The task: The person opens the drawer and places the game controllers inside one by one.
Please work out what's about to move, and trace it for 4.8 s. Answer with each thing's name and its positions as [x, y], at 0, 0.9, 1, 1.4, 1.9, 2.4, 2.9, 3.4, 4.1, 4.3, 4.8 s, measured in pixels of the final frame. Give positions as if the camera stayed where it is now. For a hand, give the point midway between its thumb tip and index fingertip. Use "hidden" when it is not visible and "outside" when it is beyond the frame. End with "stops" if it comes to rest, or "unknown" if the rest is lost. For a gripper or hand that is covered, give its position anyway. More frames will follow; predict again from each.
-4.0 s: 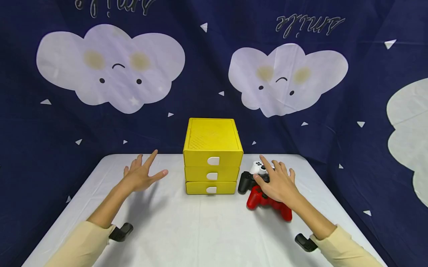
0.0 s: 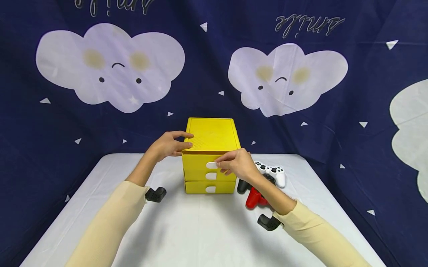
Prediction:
yellow drawer with white tab: [211, 162] [211, 173] [211, 175] [212, 184] stops
right hand: [216, 164] [219, 182] [218, 185] [220, 194] [220, 198] [223, 193] [240, 174] [258, 174] [277, 187] [279, 190] [279, 195]

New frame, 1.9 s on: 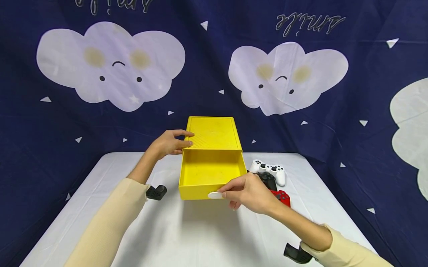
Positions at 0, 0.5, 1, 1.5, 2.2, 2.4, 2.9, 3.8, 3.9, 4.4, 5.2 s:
red game controller: [278, 197] [278, 197] [278, 197] [278, 197] [278, 197] [278, 197] [278, 197] [267, 197] stops
right hand: [221, 196] [224, 191] [241, 172] [258, 172] [277, 185] [279, 188] [279, 193] [275, 198] stops

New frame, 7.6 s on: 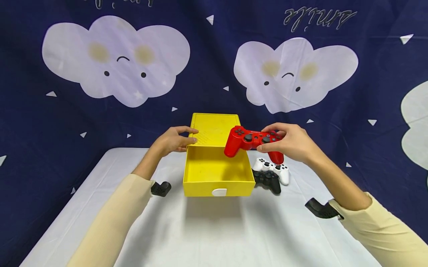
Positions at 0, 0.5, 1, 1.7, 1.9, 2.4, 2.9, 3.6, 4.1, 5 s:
red game controller: [255, 139] [229, 142] [221, 150] [217, 159] [217, 161] [216, 162] [217, 164] [216, 163] [215, 162] [208, 152]
right hand: [260, 141] [238, 145] [226, 154] [221, 162] [221, 164] [220, 165] [221, 166] [221, 168] [220, 169] [232, 168]

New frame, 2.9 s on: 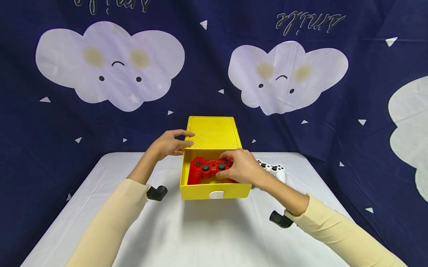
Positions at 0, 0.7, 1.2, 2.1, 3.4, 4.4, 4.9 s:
yellow drawer with white tab: [215, 186] [215, 186] [215, 186] [215, 186] [213, 182] [211, 170] [212, 169]
red game controller: [213, 168] [213, 167] [211, 166] [205, 158] stops
right hand: [218, 168] [218, 170] [217, 170] [229, 169] [237, 172] [233, 158] [233, 157]

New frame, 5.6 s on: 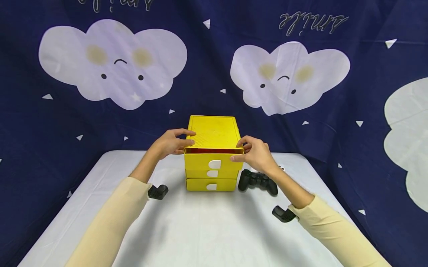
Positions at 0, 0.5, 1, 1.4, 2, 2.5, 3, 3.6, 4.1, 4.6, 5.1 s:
right hand: [235, 153] [235, 152] [235, 151] [235, 151] [235, 151] [235, 151] [237, 152] [226, 170] [218, 174] stops

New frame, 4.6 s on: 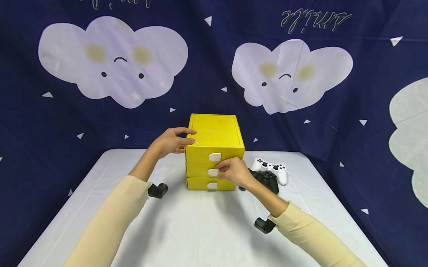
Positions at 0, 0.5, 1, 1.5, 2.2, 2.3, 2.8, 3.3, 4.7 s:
yellow drawer with white tab: [213, 171] [213, 171] [213, 170] [212, 173] [213, 179] [213, 180] [213, 190] [212, 200] [214, 202]
right hand: [216, 174] [216, 173] [216, 172] [217, 174] [218, 186] [218, 187] [219, 199] [220, 211] [233, 185]

